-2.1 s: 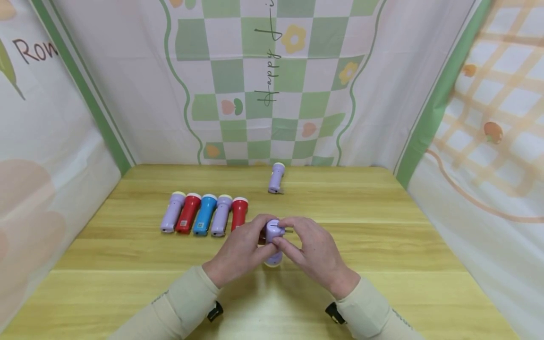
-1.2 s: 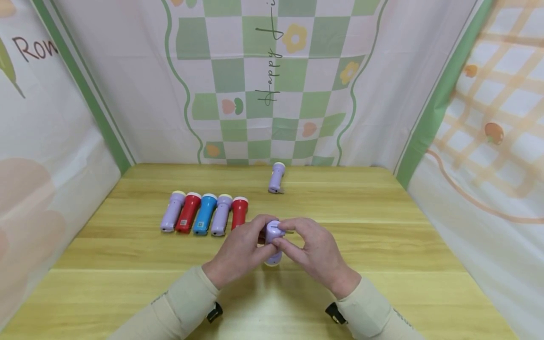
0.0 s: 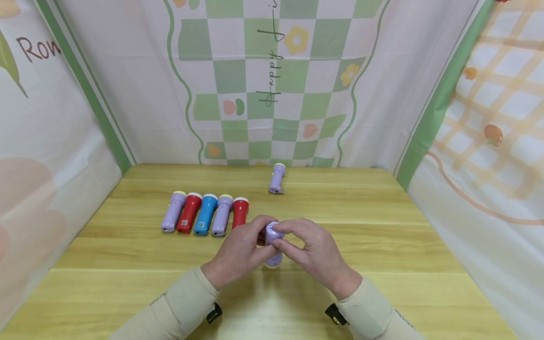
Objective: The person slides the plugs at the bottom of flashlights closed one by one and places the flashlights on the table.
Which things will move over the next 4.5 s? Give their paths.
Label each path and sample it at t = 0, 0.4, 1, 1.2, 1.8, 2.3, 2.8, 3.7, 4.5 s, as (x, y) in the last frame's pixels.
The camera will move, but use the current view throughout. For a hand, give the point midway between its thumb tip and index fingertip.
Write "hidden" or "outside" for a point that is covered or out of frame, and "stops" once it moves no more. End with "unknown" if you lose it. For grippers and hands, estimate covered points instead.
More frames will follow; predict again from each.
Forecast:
purple flashlight: (274, 245) (274, 245) (273, 244) (273, 244) (272, 244) (271, 243) (272, 242) (269, 233) (264, 225)
left hand: (291, 236) (291, 236) (291, 235) (291, 235) (290, 236) (289, 235) (289, 232) (287, 231) (283, 225)
right hand: (285, 239) (285, 239) (284, 238) (283, 238) (282, 239) (282, 235) (284, 230) (287, 229) (292, 227)

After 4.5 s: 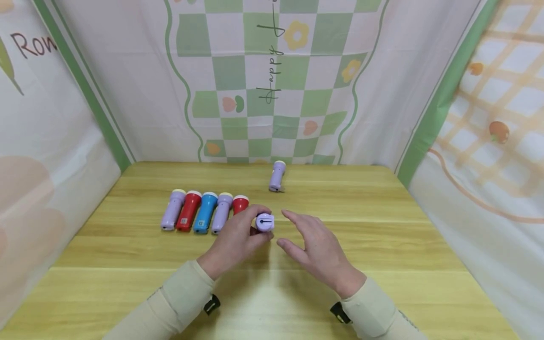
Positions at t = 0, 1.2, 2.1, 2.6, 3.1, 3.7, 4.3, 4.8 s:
left hand: (283, 224) (286, 226) (289, 232) (289, 233) (286, 233) (279, 230) (272, 230) (272, 230)

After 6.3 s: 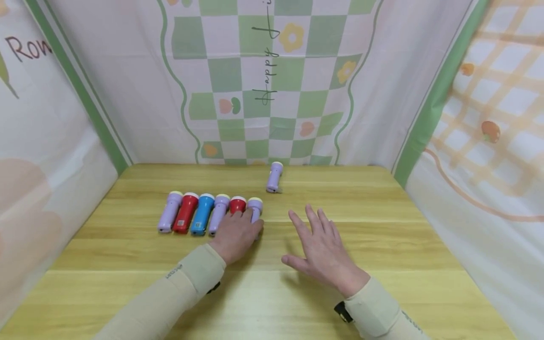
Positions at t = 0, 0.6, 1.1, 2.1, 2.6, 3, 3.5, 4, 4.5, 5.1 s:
left hand: (269, 229) (271, 228) (266, 230) (280, 205) (282, 193) (284, 192) (289, 194) (288, 197) stops

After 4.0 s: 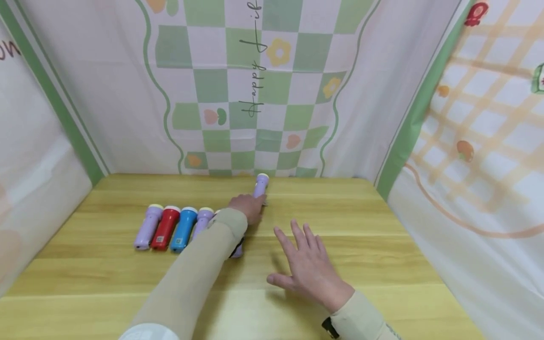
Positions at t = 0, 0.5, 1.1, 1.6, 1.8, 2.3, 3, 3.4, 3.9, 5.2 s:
purple flashlight: (260, 189) (259, 190) (260, 196) (261, 197) (260, 198) (261, 200) (260, 201) (261, 202) (264, 200) (262, 214)

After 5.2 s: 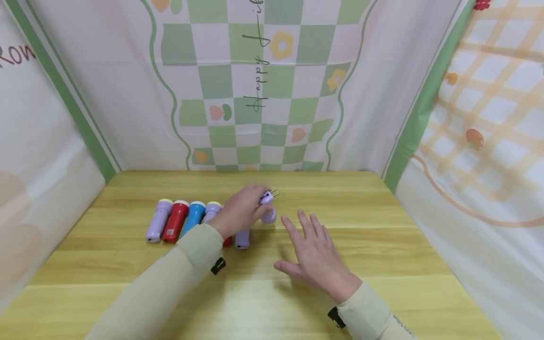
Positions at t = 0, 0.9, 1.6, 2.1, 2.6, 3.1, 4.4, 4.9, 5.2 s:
purple flashlight: (268, 207) (263, 223) (260, 236) (261, 244) (260, 242) stops
left hand: (283, 199) (276, 208) (278, 218) (280, 226) (281, 225) (280, 224) (279, 227) stops
right hand: (290, 240) (287, 230) (281, 223) (279, 223) (274, 227) (276, 229) (276, 233) stops

